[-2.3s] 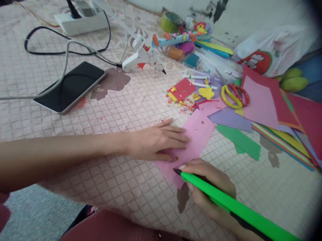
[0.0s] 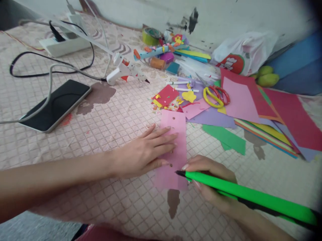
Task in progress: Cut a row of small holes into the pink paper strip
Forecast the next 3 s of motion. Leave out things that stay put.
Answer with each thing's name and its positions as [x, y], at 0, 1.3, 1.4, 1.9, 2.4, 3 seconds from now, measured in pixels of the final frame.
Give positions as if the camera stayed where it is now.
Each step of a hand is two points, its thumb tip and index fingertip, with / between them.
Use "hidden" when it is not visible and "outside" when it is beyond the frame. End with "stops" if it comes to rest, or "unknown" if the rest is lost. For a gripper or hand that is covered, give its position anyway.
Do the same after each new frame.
green pen-style craft knife: [244, 195] [236, 200] stops
left hand: [168, 163]/[177, 147] [176, 168]/[187, 155] stops
right hand: [193, 172]/[187, 175] [188, 180]/[180, 181] [188, 179]/[180, 181] stops

